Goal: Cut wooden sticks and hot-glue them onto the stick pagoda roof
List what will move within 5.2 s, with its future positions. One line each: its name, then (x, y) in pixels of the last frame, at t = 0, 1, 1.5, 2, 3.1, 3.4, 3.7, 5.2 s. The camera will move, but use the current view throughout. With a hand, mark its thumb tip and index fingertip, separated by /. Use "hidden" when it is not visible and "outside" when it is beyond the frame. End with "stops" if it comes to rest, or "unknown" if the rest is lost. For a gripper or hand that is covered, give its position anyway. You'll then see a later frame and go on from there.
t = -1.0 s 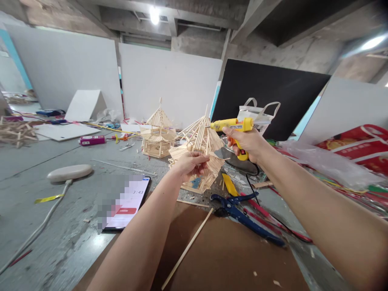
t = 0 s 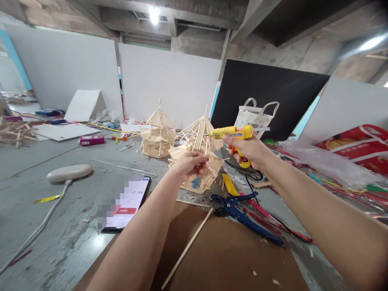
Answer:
yellow hot glue gun: (235, 136) (267, 154) (271, 179) (273, 199) stops
left hand: (209, 156)/(206, 160) (209, 155)/(203, 159) (207, 154)/(202, 158) (205, 150)/(200, 155) (206, 149)/(201, 155) (206, 148)/(202, 154) (205, 148)/(202, 154) (206, 151)/(202, 153)
right hand: (222, 138)/(227, 143) (255, 155)/(256, 159) unknown

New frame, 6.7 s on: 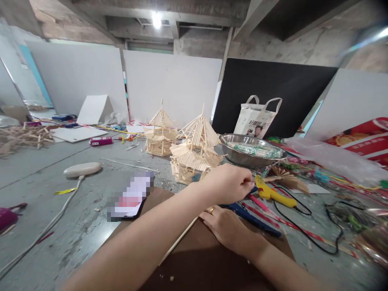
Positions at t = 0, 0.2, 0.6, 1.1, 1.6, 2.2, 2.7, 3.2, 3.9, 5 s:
long wooden stick: (180, 238) (180, 238) (192, 242) (214, 201) (197, 169) (200, 152) (199, 151) (198, 151) (197, 152) (196, 154)
left hand: (250, 184)/(249, 192) (237, 200)/(234, 206) (212, 204)/(201, 210) (218, 200)/(215, 208) (199, 165)/(201, 170) (202, 151)/(205, 151) (202, 152)/(199, 146) (202, 153)/(200, 146) (202, 153)/(202, 146) (200, 148)/(203, 150)

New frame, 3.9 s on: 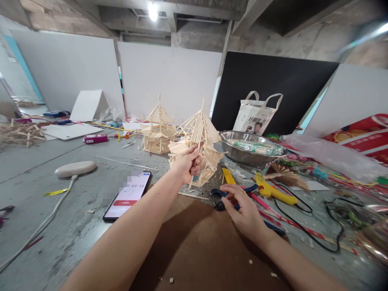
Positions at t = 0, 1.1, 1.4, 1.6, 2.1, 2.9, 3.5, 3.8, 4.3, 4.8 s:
blue ratchet cutter: (229, 199) (229, 199) (229, 199) (229, 199) (248, 212) (306, 180) (286, 173) (268, 174) (253, 178) (237, 192)
long wooden stick: (197, 150) (195, 152) (196, 152) (198, 154) (204, 174) (212, 184) (219, 171) (222, 184) (222, 192) (215, 184)
left hand: (202, 151)/(202, 143) (199, 146)/(203, 147) (199, 146)/(202, 147) (200, 146)/(202, 148) (204, 161)/(205, 164) (210, 184)/(211, 189) (215, 171)/(215, 174) (215, 184)/(215, 189) (219, 197)/(220, 206) (213, 190)/(212, 196)
right hand: (225, 198)/(220, 190) (231, 173)/(226, 169) (246, 185)/(240, 182) (257, 195)/(252, 192) (251, 221)/(251, 216) (280, 197)/(284, 205) (248, 184)/(251, 187) (247, 195)/(251, 198) (257, 197)/(232, 189) unknown

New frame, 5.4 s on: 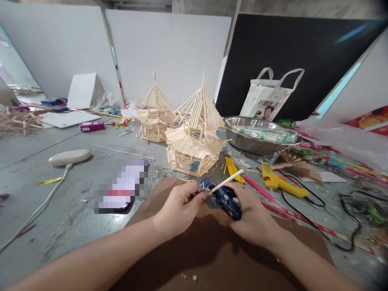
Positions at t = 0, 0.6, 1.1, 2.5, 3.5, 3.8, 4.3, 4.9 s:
right hand: (227, 211)/(221, 189) (223, 214)/(219, 194) (225, 214)/(220, 196) (231, 210)/(224, 195) (231, 211)/(226, 197) (231, 211)/(228, 202) (231, 212)/(225, 197) (230, 210)/(225, 198)

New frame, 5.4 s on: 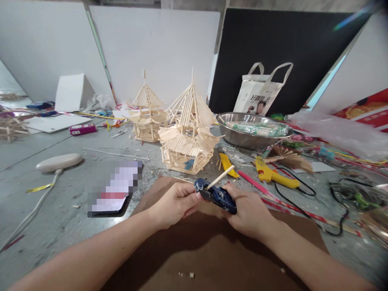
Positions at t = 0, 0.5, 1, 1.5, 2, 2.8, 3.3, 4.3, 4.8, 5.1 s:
long wooden stick: (209, 187) (209, 191) (205, 188) (207, 199) (207, 201) (196, 185) (194, 163) (191, 118) (193, 115) (193, 115)
short wooden stick piece: hidden hidden hidden hidden hidden (165, 194) (190, 201) stops
left hand: (206, 193)/(198, 208) (208, 197)/(201, 209) (204, 191)/(203, 201) (206, 202)/(200, 213) (204, 203)/(198, 215) (204, 205)/(204, 200) (206, 192)/(203, 196) (192, 123)/(189, 130) stops
right hand: (225, 207)/(220, 197) (227, 204)/(214, 183) (220, 203)/(221, 178) (215, 204)/(207, 197) (215, 203)/(215, 207) (221, 194)/(213, 176) (224, 195)/(226, 166) (225, 190)/(220, 185) stops

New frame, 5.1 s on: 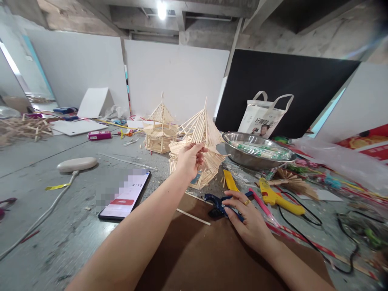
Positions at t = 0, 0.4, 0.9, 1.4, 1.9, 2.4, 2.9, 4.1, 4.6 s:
left hand: (204, 143)/(201, 147) (204, 143)/(200, 147) (202, 143)/(200, 146) (203, 143)/(201, 146) (201, 144)/(200, 146) (199, 147)/(198, 146) (201, 144)/(199, 146) (203, 148)/(202, 149) (203, 153)/(202, 152)
right hand: (228, 209)/(223, 205) (228, 210)/(222, 206) (227, 210)/(222, 206) (228, 210)/(222, 206) (225, 169)/(216, 159) (210, 147)/(201, 132) (209, 149)/(201, 133) (275, 183)/(270, 181) unknown

